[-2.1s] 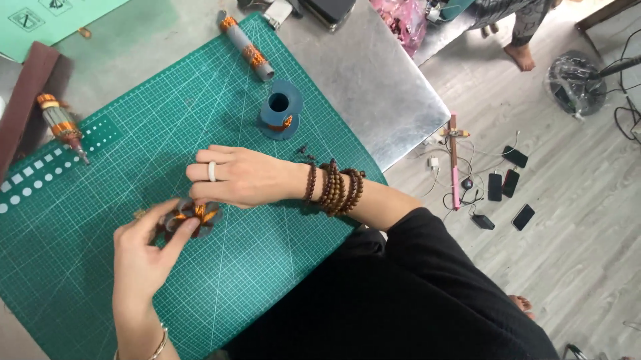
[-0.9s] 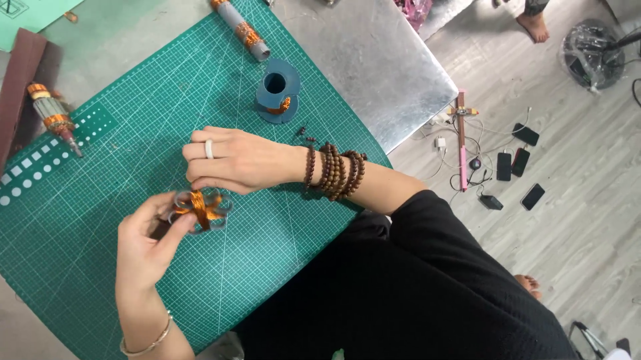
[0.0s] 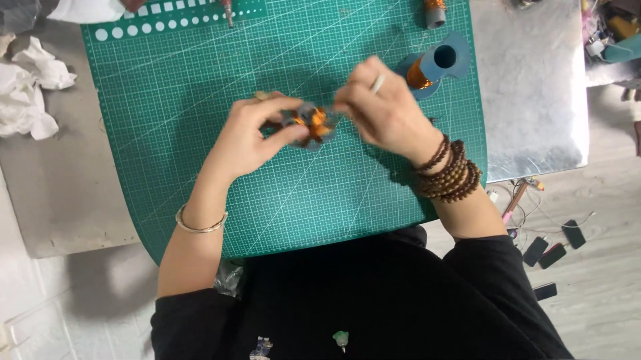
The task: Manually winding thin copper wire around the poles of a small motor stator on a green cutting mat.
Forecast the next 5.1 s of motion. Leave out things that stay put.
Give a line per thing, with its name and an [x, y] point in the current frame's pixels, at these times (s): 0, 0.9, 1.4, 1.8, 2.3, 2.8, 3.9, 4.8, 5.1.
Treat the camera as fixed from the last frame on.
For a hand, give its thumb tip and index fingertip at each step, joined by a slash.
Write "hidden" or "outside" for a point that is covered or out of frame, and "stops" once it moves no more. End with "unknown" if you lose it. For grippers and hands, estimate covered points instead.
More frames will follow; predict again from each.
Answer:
gray six-ring stator with copper windings: [311, 124] [312, 130] [265, 79] [297, 127] [290, 94] [276, 105] [267, 92] [277, 104] [267, 90]
thin copper wire strand: [335, 110] [333, 107] [300, 145] [324, 117] [319, 127] [312, 129] [301, 139] [313, 129] [317, 122]
left hand: [307, 131]/[310, 107] [308, 127]/[314, 113] [270, 88]/[257, 80] [285, 119]/[294, 108] [293, 102]/[284, 91] [252, 105]/[262, 96] [257, 96]/[252, 85] [266, 117]/[259, 104] [271, 97]/[262, 79]
right hand: [333, 101]/[343, 104] [340, 96]/[340, 103] [301, 150]/[306, 149] [326, 116]/[334, 123] [318, 128]/[329, 127] [315, 128]/[316, 137] [305, 144]/[308, 146] [308, 128]/[306, 134] [321, 122]/[328, 127]

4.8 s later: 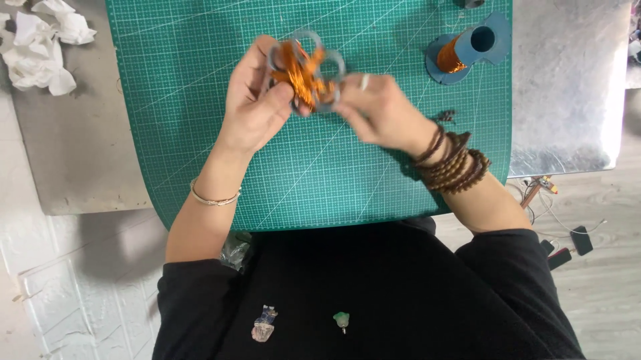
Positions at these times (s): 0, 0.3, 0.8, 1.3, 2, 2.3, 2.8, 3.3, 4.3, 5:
gray six-ring stator with copper windings: [303, 72] [293, 58] [304, 68] [326, 123] [312, 71] [319, 112] [281, 43] [326, 112] [301, 84] [319, 113]
thin copper wire strand: [335, 104] [341, 97] [326, 107] [352, 98] [349, 95] [359, 80] [317, 117] [351, 88] [336, 102] [365, 89]
left hand: [291, 84]/[285, 70] [295, 65]/[288, 46] [292, 71]/[291, 63] [324, 120]/[331, 107] [315, 81]/[313, 58] [316, 105]/[322, 99] [284, 57]/[272, 47] [318, 108]/[326, 94] [276, 80]/[295, 68] [329, 111]/[325, 103]
right hand: [331, 103]/[327, 109] [345, 97]/[351, 104] [327, 105]/[335, 117] [369, 78]/[361, 88] [355, 97]/[360, 98] [374, 69]/[373, 76] [320, 122]/[326, 122] [359, 79]/[359, 90] [341, 99]/[340, 106] [370, 80]/[382, 84]

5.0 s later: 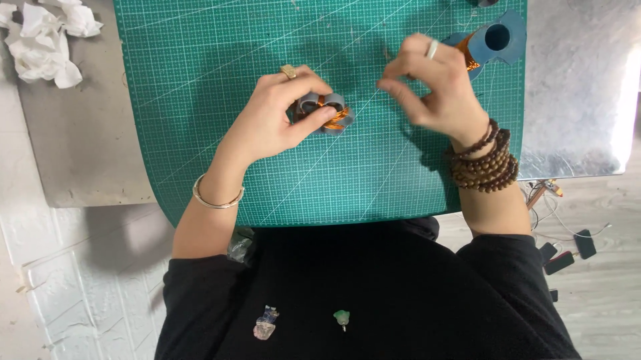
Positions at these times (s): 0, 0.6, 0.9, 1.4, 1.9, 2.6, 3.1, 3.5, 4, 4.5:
gray six-ring stator with copper windings: [324, 112] [309, 56] [333, 122] [318, 59] [300, 65] [325, 114] [303, 38] [333, 77] [340, 110] [301, 41]
thin copper wire strand: [372, 89] [343, 116] [369, 85] [344, 109] [341, 87] [360, 77] [320, 106] [357, 92] [353, 76] [318, 111]
left hand: [334, 111]/[331, 102] [316, 68]/[299, 50] [324, 111]/[333, 101] [319, 71]/[309, 55] [279, 72]/[287, 54] [330, 100]/[332, 97] [301, 62]/[287, 42] [333, 95]/[330, 73] [331, 115]/[333, 96] [296, 56]/[281, 42]
right hand: [377, 79]/[389, 84] [345, 119]/[358, 122] [379, 75]/[380, 82] [345, 114]/[353, 118] [346, 85]/[346, 94] [362, 66]/[371, 73] [324, 117]/[326, 117] [357, 94]/[376, 107] [356, 70]/[357, 82] [321, 121]/[321, 119]

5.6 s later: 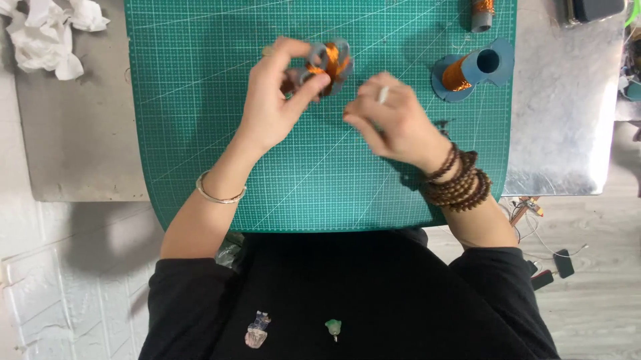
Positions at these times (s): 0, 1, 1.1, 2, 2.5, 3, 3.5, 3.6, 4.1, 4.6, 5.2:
gray six-ring stator with copper windings: [327, 67] [328, 65] [330, 81] [324, 66] [336, 123] [312, 59] [347, 128] [345, 130] [318, 56] [332, 121] [323, 111]
thin copper wire strand: [343, 111] [337, 117] [342, 117] [328, 123] [354, 97] [321, 132] [367, 95] [361, 95] [324, 116] [362, 102] [360, 81]
motor armature with metal shaft: outside outside hidden hidden hidden [317, 12] [350, 28] [360, 26] [387, 42] stops
left hand: [326, 76]/[317, 61] [323, 73]/[316, 63] [332, 88]/[327, 75] [321, 73]/[311, 63] [327, 111]/[337, 106] [311, 67]/[296, 52] [341, 119]/[346, 115] [336, 118]/[345, 111] [311, 66]/[302, 54] [334, 121]/[340, 106] [307, 100]/[322, 90]
right hand: [345, 116]/[351, 118] [340, 122]/[344, 125] [343, 122]/[348, 123] [330, 129]/[333, 133] [362, 92]/[356, 104] [324, 143]/[326, 141] [379, 88]/[374, 94] [370, 91]/[362, 97] [330, 127]/[327, 125] [367, 98]/[373, 99] [372, 83]/[371, 86]

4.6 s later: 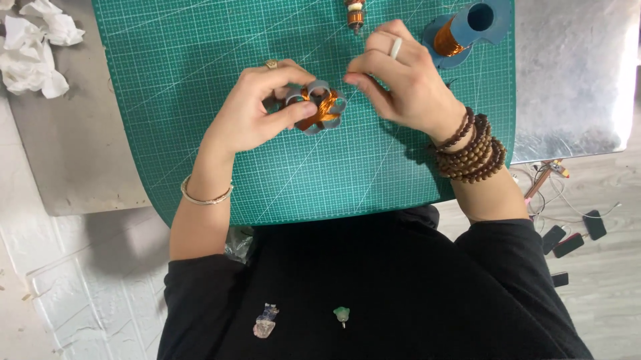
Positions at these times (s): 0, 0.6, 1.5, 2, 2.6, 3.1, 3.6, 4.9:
gray six-ring stator with copper windings: [316, 106] [300, 98] [303, 81] [294, 71] [312, 106] [284, 42] [305, 100] [305, 68]
thin copper wire strand: [343, 82] [337, 59] [333, 81] [327, 87] [341, 78] [313, 99] [335, 78] [327, 91]
left hand: [316, 106]/[322, 89] [280, 88]/[298, 74] [304, 71]/[307, 54] [275, 75]/[276, 62] [313, 98]/[318, 90] [282, 50]/[273, 37] [291, 91]/[303, 82] [306, 76]/[300, 58]
right hand: [347, 77]/[354, 76] [351, 59]/[351, 63] [336, 80]/[340, 81] [324, 84]/[329, 91] [349, 69]/[350, 72] [317, 101]/[323, 108] [340, 73]/[341, 83] [331, 87]/[334, 94]

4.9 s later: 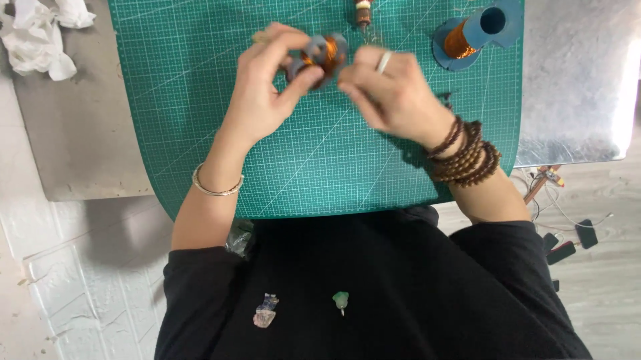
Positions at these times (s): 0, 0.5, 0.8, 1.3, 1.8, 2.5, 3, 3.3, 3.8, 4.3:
gray six-ring stator with copper windings: [319, 60] [305, 60] [305, 39] [313, 74] [311, 58] [294, 28] [320, 94] [311, 99] [267, 16] [315, 80]
thin copper wire strand: [340, 84] [344, 79] [326, 97] [346, 81] [347, 77] [324, 85] [369, 71] [358, 74] [321, 92] [353, 63]
motor armature with metal shaft: [363, 11] [363, 11] [363, 11] [363, 11] [363, 11] [363, 11] outside [414, 0] outside outside
left hand: [319, 68]/[314, 50] [286, 66]/[290, 51] [303, 49]/[296, 39] [297, 76]/[301, 64] [319, 70]/[314, 51] [286, 41]/[275, 25] [325, 90]/[329, 80] [300, 88]/[313, 83] [248, 22]/[252, 12] [322, 76]/[326, 68]
right hand: [344, 80]/[346, 87] [344, 74]/[349, 85] [327, 101]/[333, 103] [346, 76]/[350, 89] [357, 73]/[352, 85] [327, 87]/[336, 90] [389, 48]/[380, 55] [369, 52]/[365, 70] [326, 99]/[338, 101] [386, 38]/[387, 45]

